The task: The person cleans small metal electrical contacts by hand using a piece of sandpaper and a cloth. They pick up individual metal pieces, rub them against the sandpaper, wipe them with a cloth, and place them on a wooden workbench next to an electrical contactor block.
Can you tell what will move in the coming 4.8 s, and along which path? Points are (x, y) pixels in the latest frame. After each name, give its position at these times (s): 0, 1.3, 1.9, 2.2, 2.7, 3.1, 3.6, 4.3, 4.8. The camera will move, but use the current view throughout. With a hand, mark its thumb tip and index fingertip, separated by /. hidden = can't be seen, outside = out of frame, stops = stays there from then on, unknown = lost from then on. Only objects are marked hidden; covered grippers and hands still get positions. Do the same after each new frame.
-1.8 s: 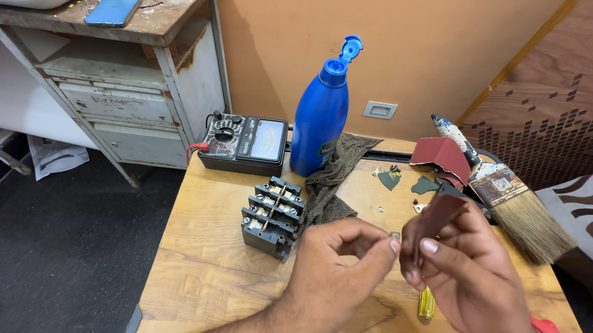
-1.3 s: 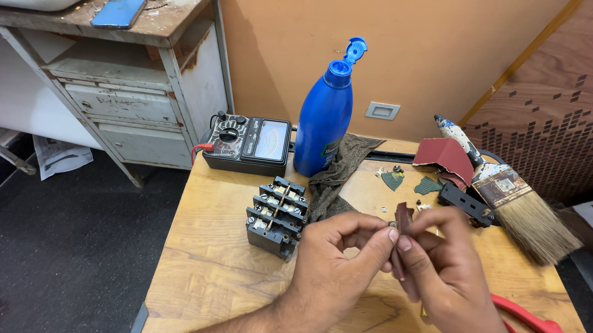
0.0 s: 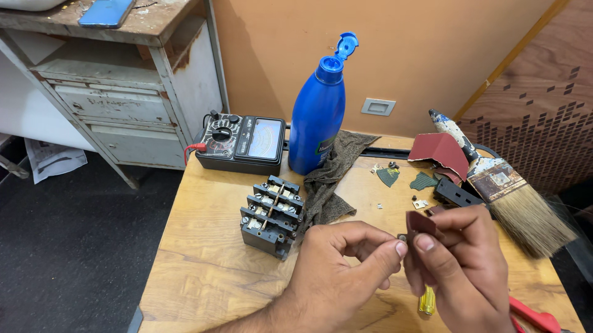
small metal contact strip: (401, 238) (414, 254) (406, 256) (408, 259) hidden hidden hidden hidden hidden
folded red sandpaper strip: (419, 237) (424, 230) (415, 234) (417, 231) (420, 233) (413, 243) (421, 229) (405, 228) (401, 241)
left hand: (398, 250)/(399, 251) (407, 271)/(396, 269) (401, 272)/(393, 268) (404, 276)/(392, 270) (404, 281)/(392, 277) (397, 270)/(390, 267) (398, 270)/(394, 268) (402, 273)/(390, 275) (393, 253)/(385, 257)
right hand: (427, 241)/(432, 232) (428, 239)/(443, 229) (421, 243)/(433, 240) (425, 245)/(438, 242) (427, 246)/(442, 241) (418, 248)/(435, 244) (423, 241)/(440, 236) (415, 236)/(423, 233) (409, 252)/(417, 249)

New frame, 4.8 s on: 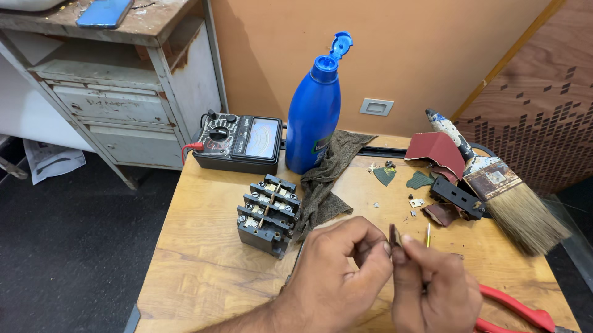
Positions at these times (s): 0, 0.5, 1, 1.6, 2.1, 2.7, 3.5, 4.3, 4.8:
small metal contact strip: hidden (397, 240) (383, 230) (360, 255) (361, 257) stops
folded red sandpaper strip: (394, 237) (446, 217) (419, 242) (416, 228) (401, 243) (332, 169) (352, 176) (353, 190) (360, 187)
dirty grey-brown cloth: (326, 179) (326, 179) (326, 179) (326, 179) (326, 179) (341, 162) (356, 185) (357, 198) (359, 179)
left hand: (385, 249)/(378, 253) (382, 243)/(381, 249) (371, 233)/(367, 243) (343, 261)/(342, 248) (390, 231)/(391, 234) (317, 161)/(317, 170) (345, 187)/(331, 201) (354, 204)/(344, 218) (346, 193)/(338, 202)
right hand: (402, 248)/(410, 244) (455, 221)/(433, 191) (438, 237)/(434, 228) (423, 244)/(430, 236) (406, 267)/(419, 257) (342, 208)/(329, 176) (360, 197)/(370, 187) (355, 210)/(356, 189) (364, 205)/(370, 201)

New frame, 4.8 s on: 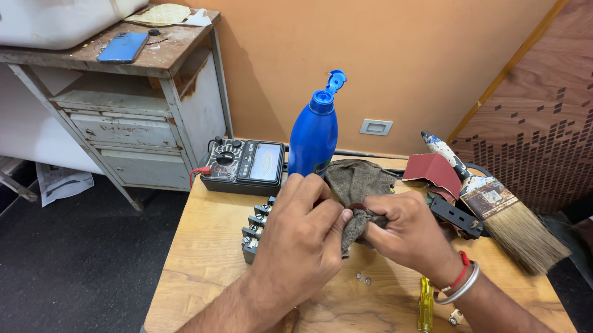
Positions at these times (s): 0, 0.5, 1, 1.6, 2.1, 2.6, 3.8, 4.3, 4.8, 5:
small metal contact strip: (363, 278) (363, 278) (363, 278) (363, 278) (363, 278) (377, 272) (409, 226) (393, 255) (379, 243) (376, 241)
folded red sandpaper strip: (358, 207) (295, 159) (326, 181) (344, 195) (352, 240) (359, 266) (376, 260) (374, 267) (371, 260) (369, 256)
dirty grey-brown cloth: (359, 199) (353, 191) (364, 143) (351, 162) (356, 164) stops
left hand: (345, 213)/(337, 221) (275, 164)/(265, 162) (311, 187)/(300, 183) (329, 201)/(321, 196) (349, 233)/(346, 239) (356, 262)/(341, 262) (370, 252)/(368, 261) (352, 264)/(359, 247) (366, 278)/(354, 250) (367, 281)/(360, 244)
right hand: (363, 223)/(369, 220) (382, 190)/(360, 177) (371, 118)/(369, 112) (350, 164)/(340, 146) (382, 260)/(373, 251) (381, 278)/(382, 266) (407, 245)/(413, 241) (393, 277)/(393, 265) (385, 266)/(385, 256) (378, 270)/(379, 258)

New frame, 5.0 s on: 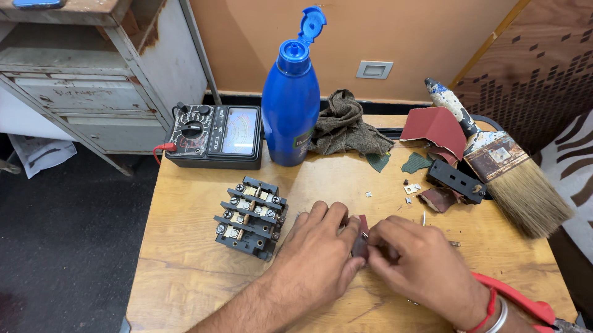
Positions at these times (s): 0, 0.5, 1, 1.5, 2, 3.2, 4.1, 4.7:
small metal contact strip: (365, 235) (354, 247) (343, 246) hidden hidden hidden (359, 235) (334, 257)
folded red sandpaper strip: (360, 240) (363, 242) (361, 254) (357, 238) (358, 247) stops
right hand: (371, 253)/(372, 240) (383, 252)/(371, 244) (370, 264)/(363, 250) (372, 275)/(374, 264) (368, 251)/(374, 244) (365, 259)/(367, 251) (372, 229)/(368, 206) (366, 262)/(361, 250)

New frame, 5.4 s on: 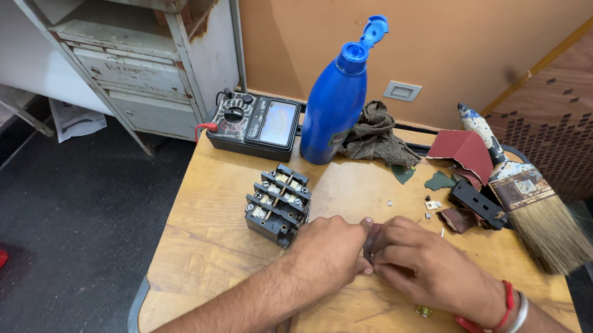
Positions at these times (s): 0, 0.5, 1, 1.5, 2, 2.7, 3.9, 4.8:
small metal contact strip: hidden hidden hidden hidden hidden (385, 257) hidden (369, 270)
folded red sandpaper strip: (371, 242) (377, 255) (377, 240) (381, 251) (377, 247) (379, 250) (372, 249) (373, 247)
left hand: (370, 272)/(362, 227) (372, 270)/(363, 226) (374, 268)/(360, 232) (377, 275)/(364, 237) (376, 276)/(361, 243) (372, 277)/(358, 244) (367, 280)/(355, 248) (360, 284)/(349, 248)
right hand: (377, 268)/(380, 264) (387, 254)/(386, 250) (386, 268)/(389, 264) (391, 260)/(395, 256) (389, 266)/(393, 262) (396, 273)/(397, 266) (380, 275)/(380, 268) (378, 277)/(384, 274)

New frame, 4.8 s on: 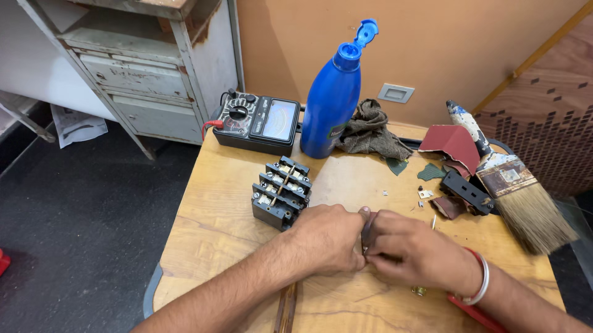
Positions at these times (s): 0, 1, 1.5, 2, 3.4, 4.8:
small metal contact strip: (365, 249) (374, 266) (385, 260) (401, 225) (386, 209) hidden
folded red sandpaper strip: (368, 229) (374, 229) (377, 230) (388, 233) stops
dirty grey-brown cloth: (371, 133) (371, 133) (371, 133) (371, 133) (371, 133) (377, 174)
left hand: (357, 263)/(347, 232) (358, 270)/(356, 213) (356, 263)/(360, 206) (391, 235)/(387, 241) (380, 204)/(381, 211) (387, 203)/(386, 195)
right hand: (373, 255)/(378, 252) (383, 280)/(384, 272) (392, 257)/(399, 250) (418, 221)/(430, 221) (398, 151)/(403, 147) (396, 192)/(388, 194)

